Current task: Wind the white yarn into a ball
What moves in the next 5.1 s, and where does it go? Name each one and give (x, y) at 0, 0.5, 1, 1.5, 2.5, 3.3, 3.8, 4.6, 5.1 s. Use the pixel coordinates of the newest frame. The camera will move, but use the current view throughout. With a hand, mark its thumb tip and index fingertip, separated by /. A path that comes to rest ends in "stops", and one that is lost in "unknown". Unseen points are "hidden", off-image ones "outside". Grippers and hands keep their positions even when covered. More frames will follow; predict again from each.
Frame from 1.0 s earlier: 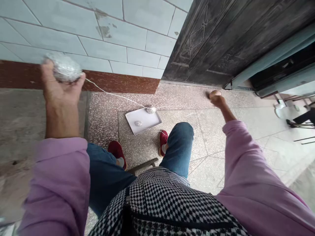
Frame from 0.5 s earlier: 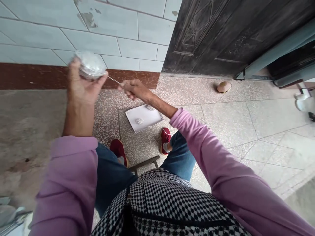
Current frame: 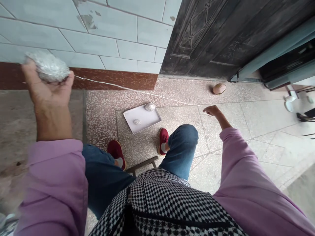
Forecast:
large white yarn ball: (49, 68) (116, 78) (117, 85) (137, 98) (135, 103) (101, 74) (92, 79) (98, 77) (90, 72)
left hand: (33, 52)/(42, 59) (111, 74)/(109, 73) (125, 87)/(108, 76) (138, 98)/(136, 95) (136, 103)/(136, 97) (67, 58)/(106, 70) (57, 60)/(104, 71) (62, 53)/(102, 69) (32, 51)/(95, 69)
right hand: (195, 103)/(196, 104) (125, 90)/(124, 93) (121, 102)/(126, 108) (140, 81)/(144, 89) (141, 80)/(144, 90) (136, 81)/(141, 93) (144, 84)/(145, 91) (133, 87)/(132, 86) (119, 88)/(130, 90)

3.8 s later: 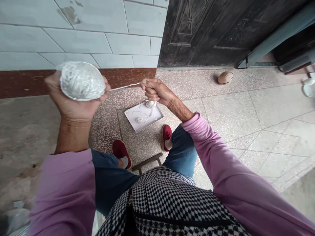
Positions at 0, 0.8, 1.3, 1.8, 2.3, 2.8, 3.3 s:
large white yarn ball: (82, 81) (89, 77) (80, 73) (93, 81) (132, 111) (135, 111) (144, 116)
left hand: (39, 63)/(94, 71) (45, 54)/(93, 69) (10, 56)/(86, 69) (61, 61)/(101, 72) (132, 116)/(137, 106) (133, 114)/(139, 105) (139, 119)/(147, 112)
right hand: (141, 81)/(142, 89) (129, 85)/(129, 84) (115, 88)/(127, 89) (123, 88)/(130, 91) (130, 92)/(137, 96) (132, 92)/(140, 97) (138, 89)/(145, 95)

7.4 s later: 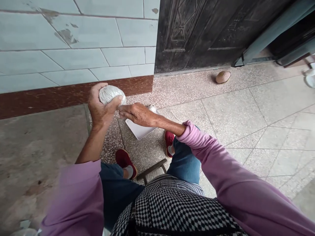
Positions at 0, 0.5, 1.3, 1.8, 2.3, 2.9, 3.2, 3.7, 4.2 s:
large white yarn ball: (112, 96) (134, 109) (104, 90) (130, 107) (126, 104) (127, 105) (128, 106) (122, 100) (115, 98)
left hand: (119, 100)/(106, 86) (135, 108)/(134, 100) (110, 95)/(89, 81) (135, 111)/(131, 98) (130, 111)/(127, 95) unknown
right hand: (117, 113)/(120, 118) (132, 87)/(138, 96) (120, 114)/(123, 120) (134, 93)/(133, 99) (130, 87)/(136, 98) (122, 111)/(126, 117) (134, 90)/(136, 98) (128, 97)/(133, 104) (122, 105)/(130, 110)

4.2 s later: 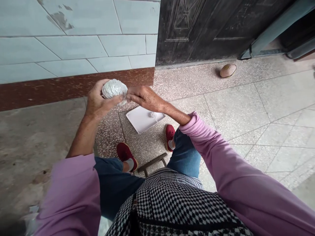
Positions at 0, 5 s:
right hand: (122, 98)/(130, 103) (146, 92)/(151, 94)

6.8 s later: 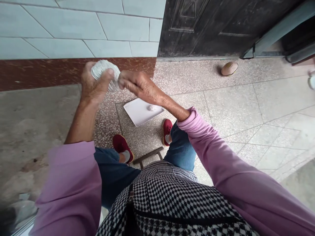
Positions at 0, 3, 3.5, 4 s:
large white yarn ball: (106, 74) hidden hidden (71, 78)
right hand: (107, 85)/(123, 92) (119, 82)/(119, 89) (105, 83)/(113, 104) (111, 77)/(122, 91)

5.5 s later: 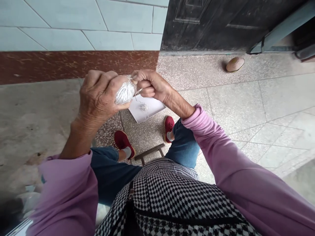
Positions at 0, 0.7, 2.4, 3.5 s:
large white yarn ball: (122, 90) (116, 95) (97, 97) (118, 99)
left hand: (127, 99)/(124, 79) (118, 99)/(121, 85) (70, 80)/(110, 83) (124, 89)/(109, 87)
right hand: (128, 78)/(135, 80) (125, 68)/(134, 78) (121, 88)/(111, 81) (116, 78)/(131, 87)

